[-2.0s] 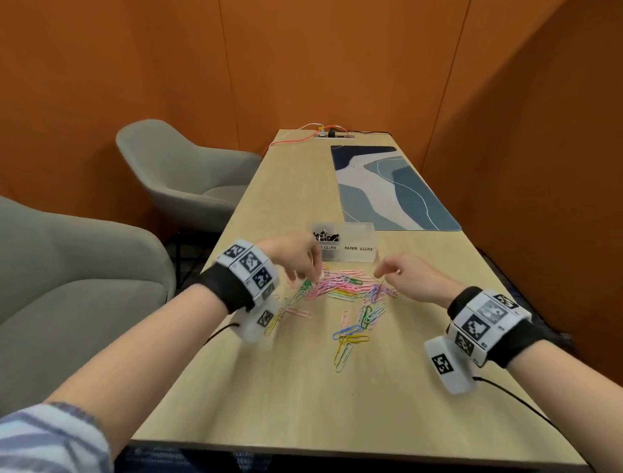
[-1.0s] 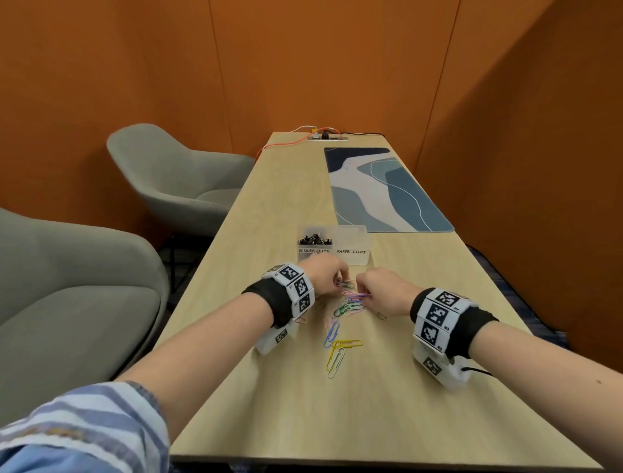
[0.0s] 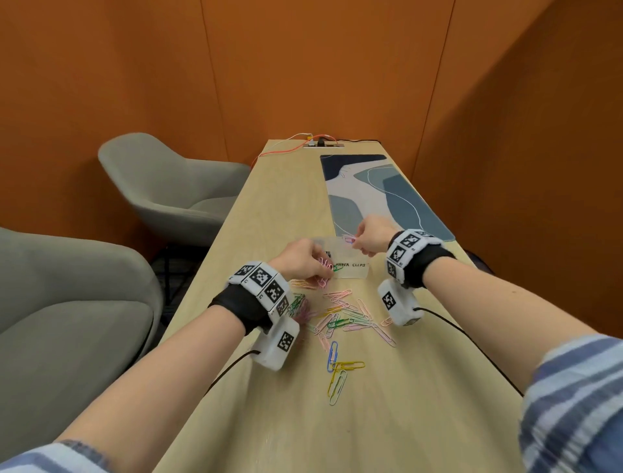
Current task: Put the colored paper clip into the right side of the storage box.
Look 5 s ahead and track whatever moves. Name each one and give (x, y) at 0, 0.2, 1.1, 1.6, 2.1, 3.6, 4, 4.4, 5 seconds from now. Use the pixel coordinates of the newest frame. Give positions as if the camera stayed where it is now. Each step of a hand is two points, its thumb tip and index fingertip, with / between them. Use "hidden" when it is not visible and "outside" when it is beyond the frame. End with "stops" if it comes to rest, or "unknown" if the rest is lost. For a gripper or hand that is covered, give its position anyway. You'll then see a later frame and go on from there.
bunch of pink and green paper clips: (329, 266) (338, 246) hidden hidden hidden hidden hidden hidden hidden
large bunch of multicolored paper clips: hidden hidden hidden hidden (305, 326) (330, 239) (352, 223) hidden hidden
small bunch of pink paper clips: hidden hidden hidden hidden hidden (361, 286) (378, 288) (381, 253) hidden
left hand: (329, 276)/(328, 269) (339, 254)/(337, 248) (325, 232)/(334, 236) (293, 273)/(299, 268) (313, 299)/(322, 301) (330, 250)/(327, 243) (353, 237)/(352, 232) (346, 245)/(349, 243) (276, 252)/(286, 256)
right hand: (352, 243)/(359, 248) (364, 243)/(357, 243) (384, 285)/(367, 286) (340, 321)/(326, 317) (362, 337)/(371, 336) (370, 295)/(364, 286) (386, 297)/(380, 290) (386, 262)/(384, 255) (352, 241)/(338, 246)

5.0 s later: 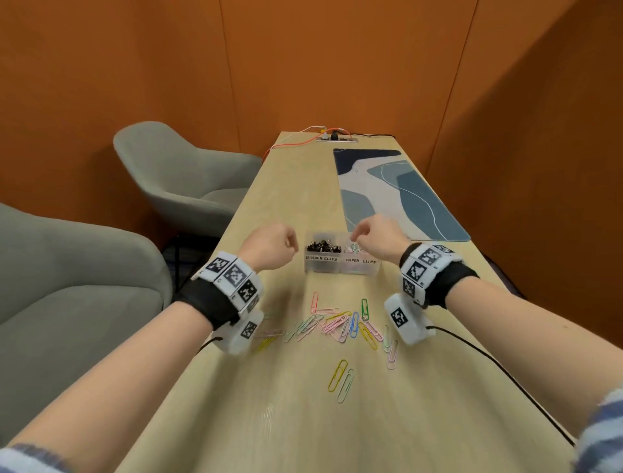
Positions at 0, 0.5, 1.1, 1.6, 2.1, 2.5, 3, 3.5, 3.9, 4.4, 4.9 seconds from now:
small bunch of mixed paper clips: hidden hidden hidden hidden (361, 323) (375, 243) hidden hidden hidden hidden hidden
small bunch of pastel paper clips: hidden hidden hidden hidden hidden (318, 311) (341, 243) (361, 248) hidden hidden hidden
small bunch of pink paper clips: hidden hidden hidden hidden hidden hidden hidden (338, 318) (339, 318) (368, 261) hidden
bunch of yellow, blue and pink paper clips: hidden hidden hidden hidden (316, 335) (316, 335) (316, 335) (316, 335) (317, 337) (303, 332) (309, 308)
left hand: (288, 245)/(298, 250) (288, 318)/(278, 326) (320, 351)/(313, 311) (327, 321)/(324, 294) (324, 312)/(328, 296) (317, 307)/(321, 305) (337, 236)/(342, 234) (364, 235)/(355, 233) (328, 323)/(302, 315) (318, 325)/(309, 314) (321, 300)/(315, 296)
right hand: (365, 237)/(351, 241) (359, 321)/(345, 316) (351, 357)/(354, 313) (360, 316)/(349, 310) (364, 313)/(353, 314) (376, 231)/(365, 225) (379, 277)/(358, 279) (346, 322)/(329, 308) (345, 317)/(345, 312) (370, 255)/(365, 253) (384, 235)/(367, 231)

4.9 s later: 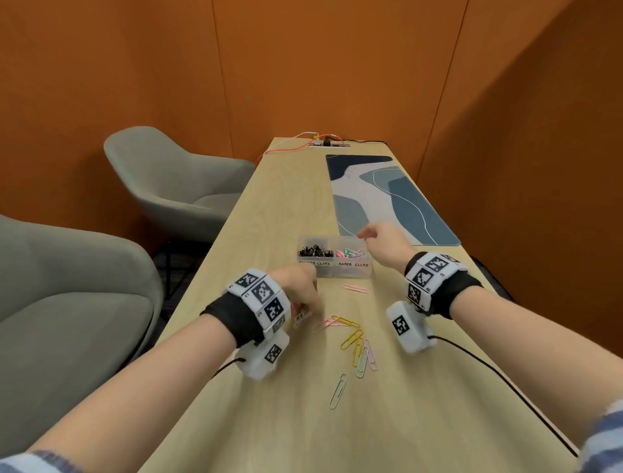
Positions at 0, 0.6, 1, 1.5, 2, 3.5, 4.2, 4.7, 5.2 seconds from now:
bunch of yellow, blue and pink paper clips: (301, 314) (356, 253) (356, 253) hidden hidden hidden hidden hidden hidden
bunch of yellow paper clips: (353, 343) (353, 343) (354, 343) (342, 330) (343, 331) (347, 257) (355, 253) (355, 253) hidden
pink paper clip: hidden hidden hidden hidden hidden (320, 324) (320, 324) (325, 323) (331, 315)
left hand: (313, 306)/(307, 302) (346, 238)/(346, 237) (340, 250)/(344, 255) (335, 338)/(340, 315) (328, 319)/(329, 319) (334, 266)/(336, 264) (349, 233)/(342, 237) (321, 332)/(325, 316) (322, 310)/(326, 309)
right hand: (375, 240)/(359, 236) (362, 316)/(342, 305) (353, 366)/(347, 325) (350, 331)/(345, 326) (365, 327)/(361, 329) (377, 341)/(372, 345) (376, 337)/(366, 339) (374, 260)/(368, 257) (364, 271)/(359, 280)

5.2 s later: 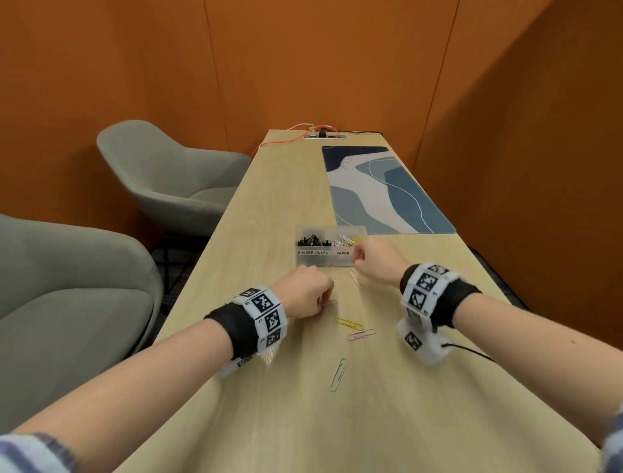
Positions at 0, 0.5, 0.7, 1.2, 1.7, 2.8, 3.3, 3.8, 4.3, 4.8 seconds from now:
light green paper clip: (338, 375) (338, 375) (338, 375) (338, 375) (335, 361) (335, 350) hidden hidden hidden hidden
yellow paper clip: (349, 324) (349, 324) (349, 324) (348, 329) (359, 341) (395, 291) hidden hidden hidden hidden
pink paper clip: (361, 335) (361, 335) (361, 335) hidden hidden (388, 312) (387, 313) (383, 318) (378, 322) (374, 318)
pale pink paper clip: (354, 278) (364, 290) (364, 311) hidden hidden hidden hidden hidden hidden hidden
left hand: (320, 298)/(325, 297) (334, 260)/(332, 262) (336, 232)/(342, 233) (330, 303)/(316, 306) (331, 371)/(315, 353) (323, 355)/(329, 352) (330, 255)/(331, 252) (345, 222)/(346, 226) (309, 244)/(312, 248) (302, 265)/(305, 273)
right hand: (362, 259)/(357, 268) (364, 288)/(359, 284) (364, 307)/(356, 311) (366, 322)/(361, 326) (377, 325)/(367, 324) (397, 297)/(395, 293) (371, 223)/(368, 224) (395, 313)/(390, 321) (392, 308)/(382, 312) (380, 318)/(387, 318)

